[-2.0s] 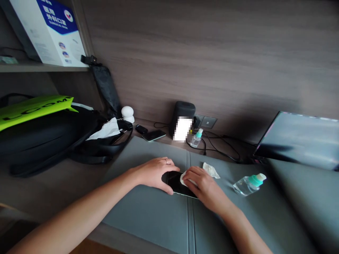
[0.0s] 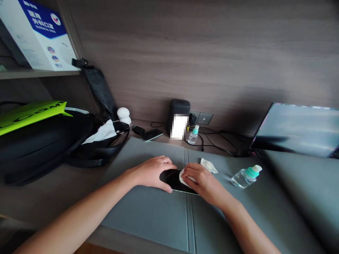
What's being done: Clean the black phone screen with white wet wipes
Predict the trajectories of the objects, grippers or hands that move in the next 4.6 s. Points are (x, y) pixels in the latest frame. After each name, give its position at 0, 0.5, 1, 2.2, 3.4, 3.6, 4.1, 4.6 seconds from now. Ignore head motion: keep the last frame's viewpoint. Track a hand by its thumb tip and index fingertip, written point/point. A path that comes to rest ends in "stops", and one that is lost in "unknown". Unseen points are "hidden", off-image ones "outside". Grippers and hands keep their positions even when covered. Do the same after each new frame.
white wet wipe: (183, 176) (191, 183) (194, 185) (189, 178) (179, 180) (180, 180) (178, 178) (176, 175)
black smartphone: (179, 181) (182, 182) (184, 184) (183, 183) (176, 183) (177, 182) (175, 179) (172, 176)
left hand: (171, 194)/(178, 171) (171, 193)/(179, 171) (171, 193)/(180, 172) (172, 191)/(179, 172) (171, 195)/(178, 173) (170, 194)/(178, 171) (168, 188)/(175, 165) (164, 184)/(171, 167)
right hand: (180, 176)/(181, 183) (186, 178)/(188, 184) (189, 179)/(189, 185) (185, 175)/(184, 179) (178, 177)/(179, 183) (181, 177)/(181, 182) (179, 177)/(177, 180) (179, 177)/(175, 177)

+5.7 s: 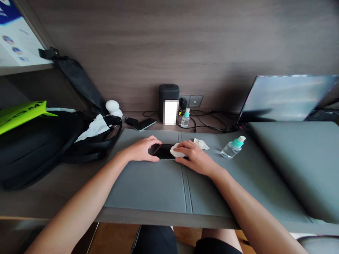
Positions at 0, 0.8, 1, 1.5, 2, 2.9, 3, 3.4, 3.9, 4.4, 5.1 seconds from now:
white wet wipe: (177, 151) (170, 151) (167, 151) (163, 151) (159, 152) (165, 151) (168, 150) (168, 150) (172, 151) (170, 152) (178, 148)
right hand: (176, 159)/(171, 151) (173, 153)/(169, 152) (171, 155)/(167, 153) (162, 162)/(159, 154) (160, 166)/(159, 155) (163, 163)/(162, 155) (163, 162)/(163, 155) (166, 159)/(166, 155) (175, 152)/(173, 154) (174, 152)/(172, 154) (177, 154)/(175, 149)

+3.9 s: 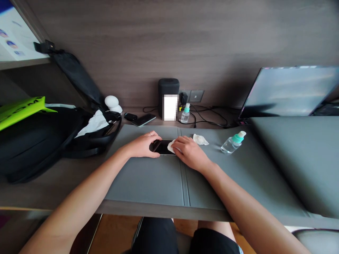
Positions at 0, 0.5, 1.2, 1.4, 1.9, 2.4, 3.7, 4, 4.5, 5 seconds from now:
white wet wipe: (172, 147) (170, 148) (177, 144) (177, 143) (178, 142) (169, 145) (169, 142) (163, 146) stops
right hand: (174, 147)/(173, 150) (173, 148)/(172, 149) (177, 149)/(174, 144) (177, 153)/(173, 144) (179, 150)/(174, 142) (166, 152)/(166, 147) (165, 155)/(163, 148) (164, 163)/(159, 149) (162, 161)/(159, 148) (164, 159)/(161, 148)

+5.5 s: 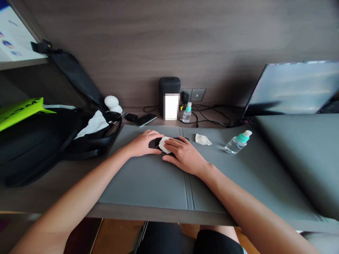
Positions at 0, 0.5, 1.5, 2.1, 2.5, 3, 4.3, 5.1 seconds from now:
white wet wipe: (165, 145) (161, 145) (180, 144) (181, 143) (180, 143) (178, 145) (179, 142) (168, 146)
right hand: (162, 160)/(160, 148) (162, 162)/(159, 147) (182, 143)/(181, 147) (184, 142)/(181, 145) (186, 144)/(179, 145) (184, 145)/(178, 147) (179, 146)/(178, 148) (167, 155)/(166, 148)

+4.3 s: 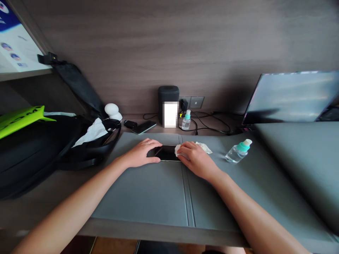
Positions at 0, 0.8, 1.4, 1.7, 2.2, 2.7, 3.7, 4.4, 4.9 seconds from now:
white wet wipe: (179, 151) (168, 155) (178, 158) (179, 154) (179, 153) (177, 151) (170, 156) (168, 156) (171, 152)
right hand: (178, 155)/(178, 157) (166, 165)/(165, 157) (175, 155)/(178, 158) (178, 153)/(179, 156) (178, 155)/(178, 155) (171, 164)/(172, 143) (165, 177)/(167, 150) (162, 176)/(165, 149) (164, 171)/(169, 148)

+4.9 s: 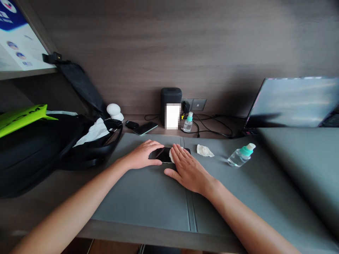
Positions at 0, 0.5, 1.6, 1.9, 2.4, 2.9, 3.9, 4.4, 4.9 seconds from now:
white wet wipe: (173, 155) (175, 155) (158, 153) (162, 156) (175, 154) (159, 155) (163, 154) (172, 159) (159, 154)
left hand: (162, 162)/(166, 148) (162, 163)/(166, 148) (157, 164)/(162, 137) (158, 164)/(163, 140) stops
right hand: (165, 173)/(170, 150) (167, 174)/(171, 149) (146, 179)/(154, 147) (153, 183)/(159, 151) (167, 171)/(173, 147) (146, 176)/(157, 148) (148, 171)/(162, 145) (162, 177)/(168, 150) (146, 176)/(158, 147)

